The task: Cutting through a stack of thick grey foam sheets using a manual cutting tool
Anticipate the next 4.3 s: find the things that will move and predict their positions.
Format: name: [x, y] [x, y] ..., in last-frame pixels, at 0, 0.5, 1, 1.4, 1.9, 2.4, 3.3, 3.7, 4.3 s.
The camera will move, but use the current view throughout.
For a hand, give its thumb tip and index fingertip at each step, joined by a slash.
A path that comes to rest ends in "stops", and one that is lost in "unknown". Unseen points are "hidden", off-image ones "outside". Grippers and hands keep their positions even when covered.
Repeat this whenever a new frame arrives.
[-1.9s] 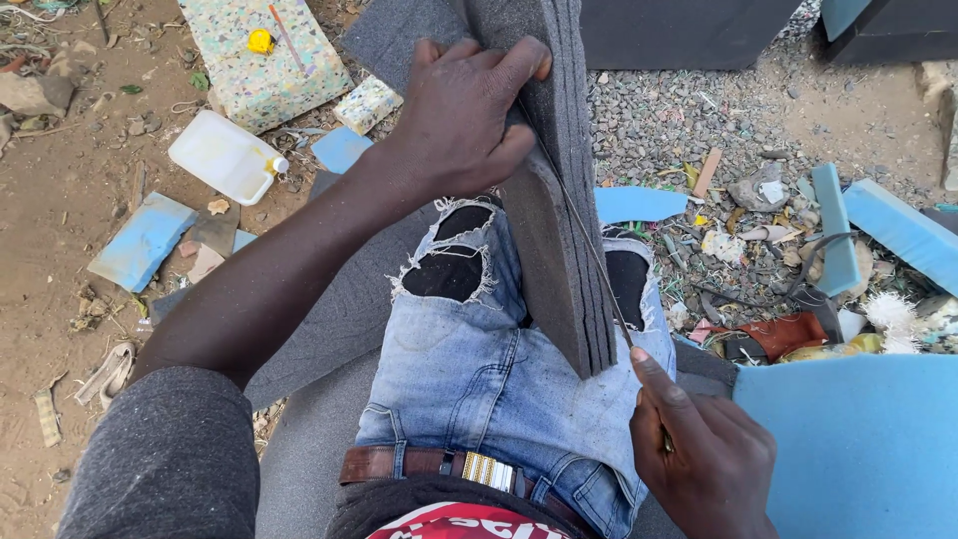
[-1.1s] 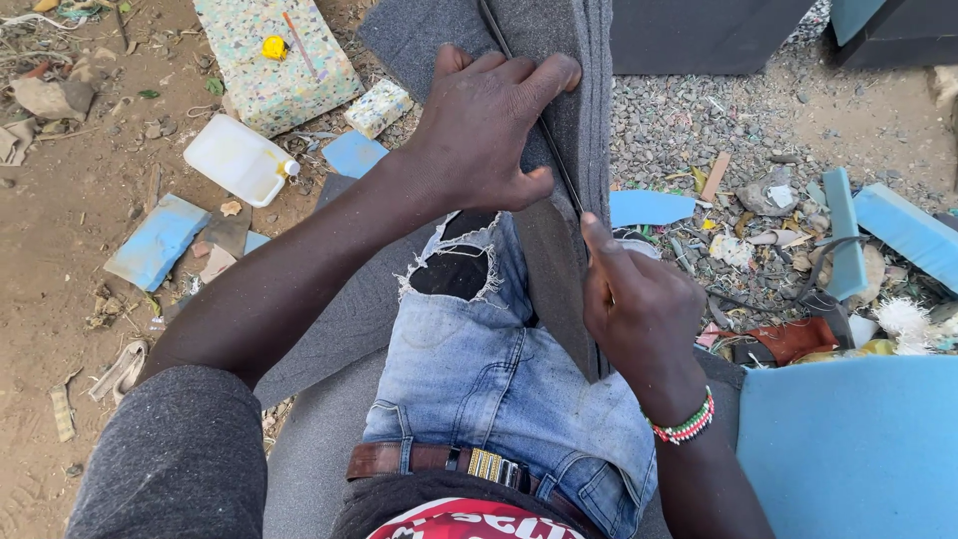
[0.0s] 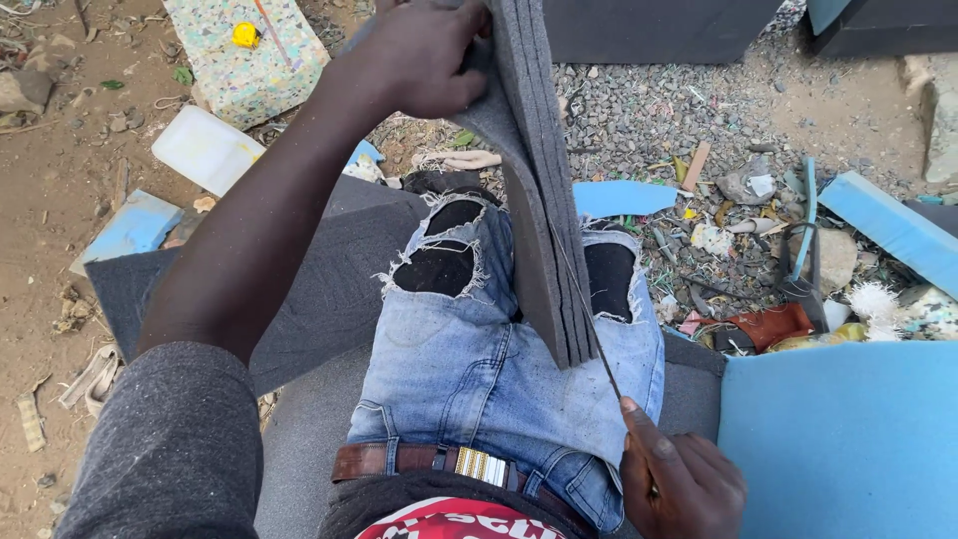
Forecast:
stack of grey foam sheets: [536, 165] [532, 153] [542, 160] [538, 153] [535, 153] [535, 158] [530, 161] [521, 162] [560, 171]
long thin knife: [591, 329] [612, 324] [601, 238] [526, 122] [545, 160] [548, 165] [544, 171] [571, 227] [633, 278]
left hand: [474, 77]/[467, 42] [484, 92]/[476, 40] [503, 103]/[503, 27] [503, 112]/[501, 34] [501, 118]/[503, 25] [496, 127]/[493, 29] [489, 137]/[492, 27] [473, 137]/[471, 29] [512, 129]/[523, 111]
right hand: [634, 429]/[627, 404] [674, 432]/[659, 409] [662, 354]/[649, 331] [573, 214]/[555, 179] [614, 268]/[585, 235] [618, 281]/[600, 252] [626, 278]/[594, 249] [666, 354]/[641, 325] [680, 361]/[679, 330]

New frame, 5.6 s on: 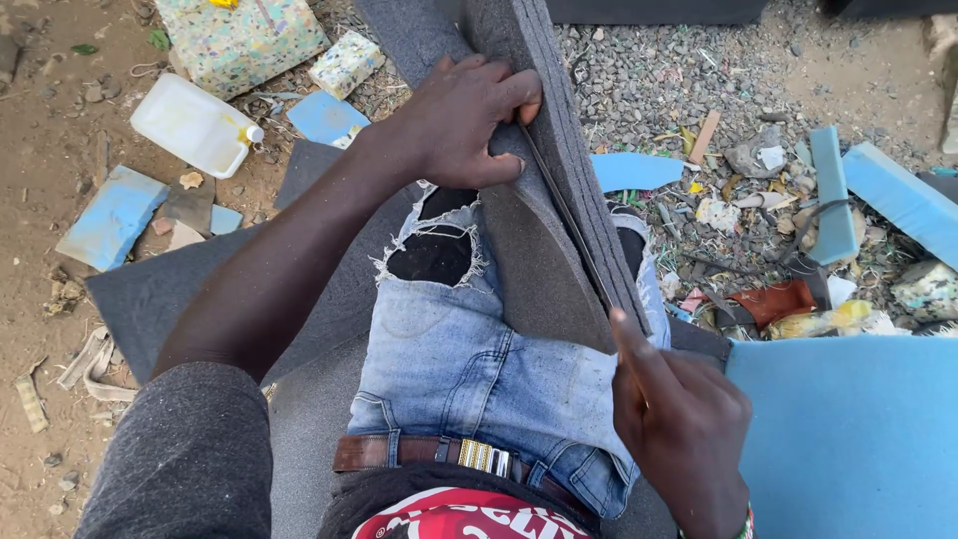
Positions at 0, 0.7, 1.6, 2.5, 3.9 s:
stack of grey foam sheets: [551, 165] [553, 170] [563, 195] [586, 195] [542, 137]
long thin knife: [573, 225] [566, 217] [589, 313] [590, 283] [469, 239]
left hand: [511, 168]/[520, 121] [517, 171]/[526, 133] [533, 206]/[536, 165] [561, 247]/[582, 219] [510, 74]/[506, 65]
right hand: [634, 354]/[614, 315] [610, 328]/[605, 292] [616, 433]/[615, 400] [593, 336]/[597, 348] [532, 352]/[534, 350]

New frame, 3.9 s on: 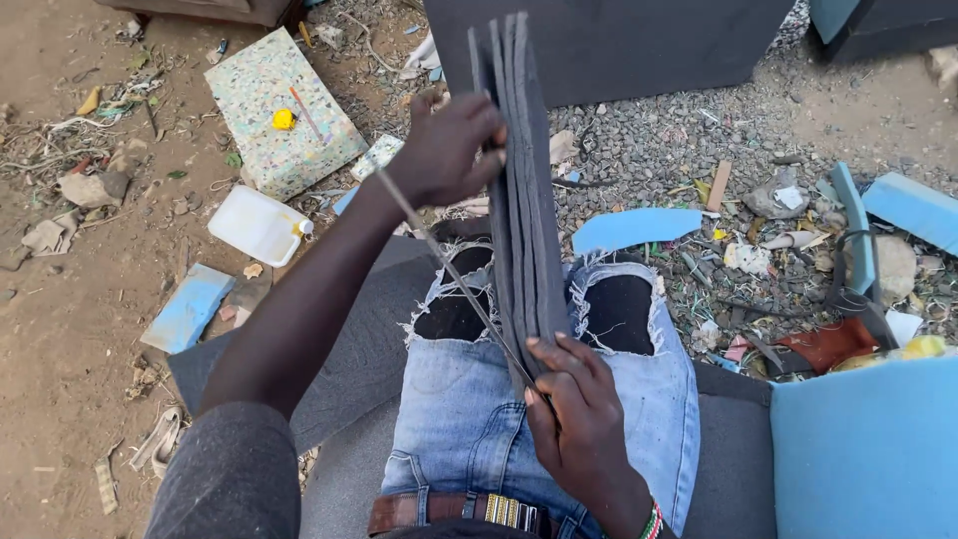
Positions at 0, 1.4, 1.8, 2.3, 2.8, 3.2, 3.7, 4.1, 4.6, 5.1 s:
stack of grey foam sheets: [524, 202] [557, 218] [547, 229] [533, 234] [529, 225] [538, 231] [534, 235] stops
long thin knife: [467, 292] [614, 255] [627, 287] [563, 248] [516, 177] [551, 237] [549, 241] [522, 192] [555, 250] [572, 282]
left hand: [496, 156]/[492, 149] [533, 118]/[531, 102] [504, 138]/[518, 103] [479, 156]/[505, 104] [484, 168]/[513, 109] [486, 175]/[523, 102] [500, 182]/[510, 111] [512, 201]/[528, 113] [506, 199]/[539, 109] [504, 177]/[504, 127]
right hand: [531, 390]/[535, 390] [656, 420]/[663, 420] [719, 443]/[715, 402] [657, 365]/[620, 339] [582, 273]/[551, 236] [649, 366]/[602, 336] [623, 357]/[603, 334] [572, 266]/[552, 242] [651, 369]/[609, 345] [641, 392]/[622, 372]

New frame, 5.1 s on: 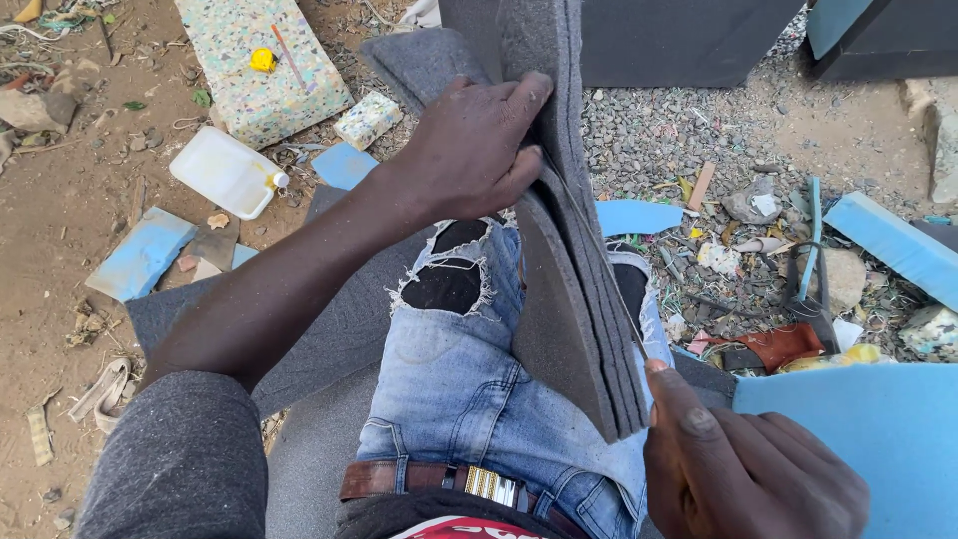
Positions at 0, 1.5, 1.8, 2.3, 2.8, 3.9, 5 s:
stack of grey foam sheets: [551, 210] [545, 214] [557, 215] [555, 213] [540, 219] [532, 217] [515, 201]
long thin knife: [606, 269] [585, 262] [578, 215] [561, 208] [585, 275] [555, 234] [544, 232]
left hand: [531, 153]/[537, 100] [532, 189]/[553, 90] [556, 218]/[592, 103] [543, 218]/[581, 103] [538, 193]/[547, 89] [528, 201]/[539, 88] [532, 240]/[527, 192]
right hand: [668, 385]/[649, 364] [653, 382]/[636, 358] [626, 311]/[612, 287] [614, 304]/[591, 278] [653, 384]/[631, 369] [613, 317]/[583, 285] [586, 302]/[570, 273]

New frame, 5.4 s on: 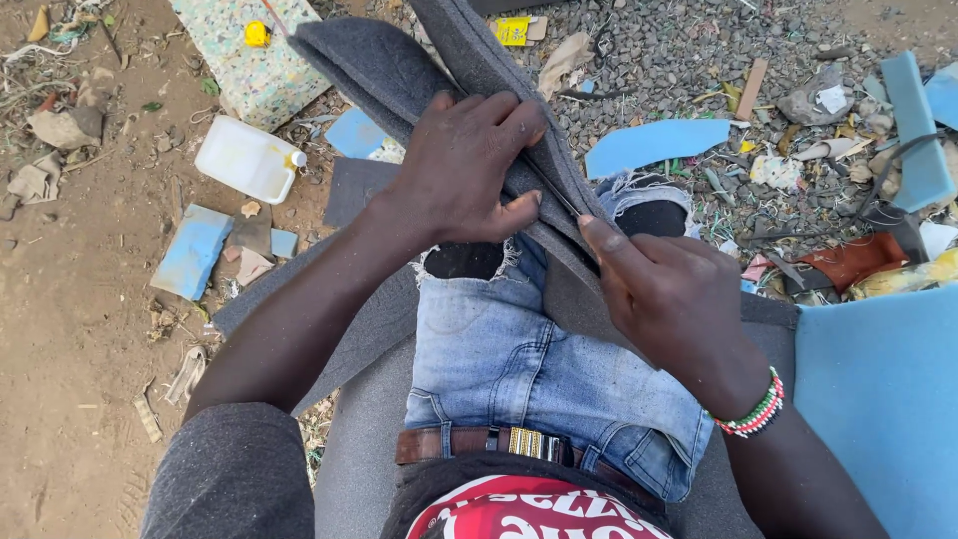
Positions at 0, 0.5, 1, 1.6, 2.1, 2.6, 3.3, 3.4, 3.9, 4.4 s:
stack of grey foam sheets: [516, 157] [536, 171] [522, 175] [551, 172] [547, 167] [548, 169] [552, 173] [549, 173] [547, 169] [562, 170]
long thin knife: [551, 187] [599, 239] [625, 291] [636, 265] [588, 209] [641, 293] [611, 253] [608, 252] [638, 321] [648, 333]
left hand: [536, 199]/[525, 141] [525, 188]/[524, 131] [520, 145]/[497, 96] [570, 189]/[544, 148] [545, 206]/[544, 145] [529, 201]/[541, 139] [558, 198]/[546, 120] [555, 196]/[547, 115] [539, 190]/[532, 121] [581, 210]/[572, 190]
right hand: [609, 249]/[582, 221] [679, 332]/[654, 298] [698, 394]/[689, 364] [709, 363]/[696, 334] [666, 295]/[635, 262] [719, 393]/[698, 362] [654, 317]/[662, 320] [651, 312]/[659, 318] [674, 400]/[684, 407] [689, 424]/[698, 433]

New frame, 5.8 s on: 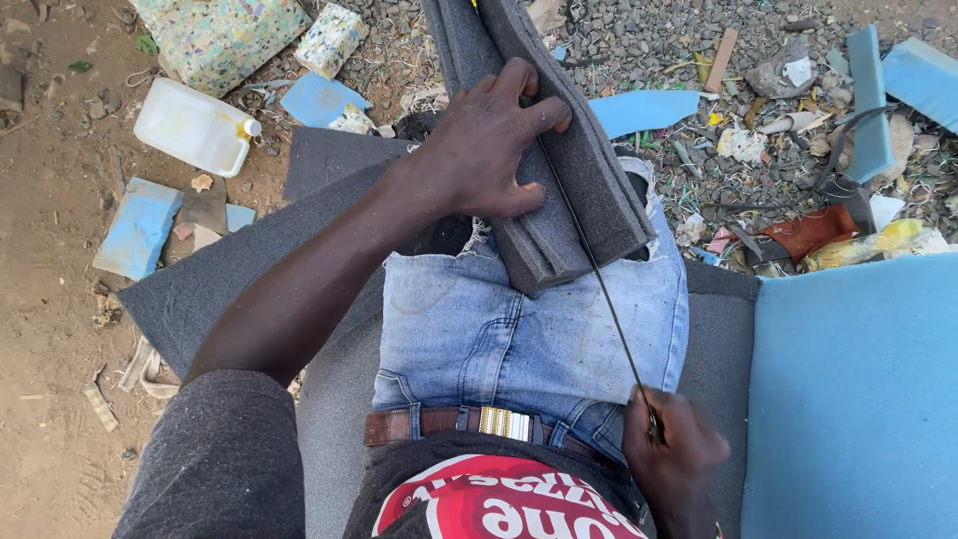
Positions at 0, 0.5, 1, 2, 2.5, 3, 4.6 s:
stack of grey foam sheets: [546, 142] [544, 133] [525, 136] [535, 143] [527, 138] [447, 139] [594, 201]
long thin knife: [602, 284] [685, 354] [597, 227] [587, 218] [628, 302] [648, 377] [795, 416]
left hand: [538, 193]/[557, 125] [545, 123]/[510, 49] [536, 166]/[497, 69] [543, 190]/[518, 65] [525, 180]/[498, 64] [411, 77]/[382, 56] [554, 182]/[554, 147]
right hand: [639, 392]/[642, 401] [706, 467]/[737, 497] [653, 331]/[649, 303] [660, 326]/[631, 293] [708, 409]/[677, 385] [890, 476]/[894, 454] [923, 472]/[906, 501]

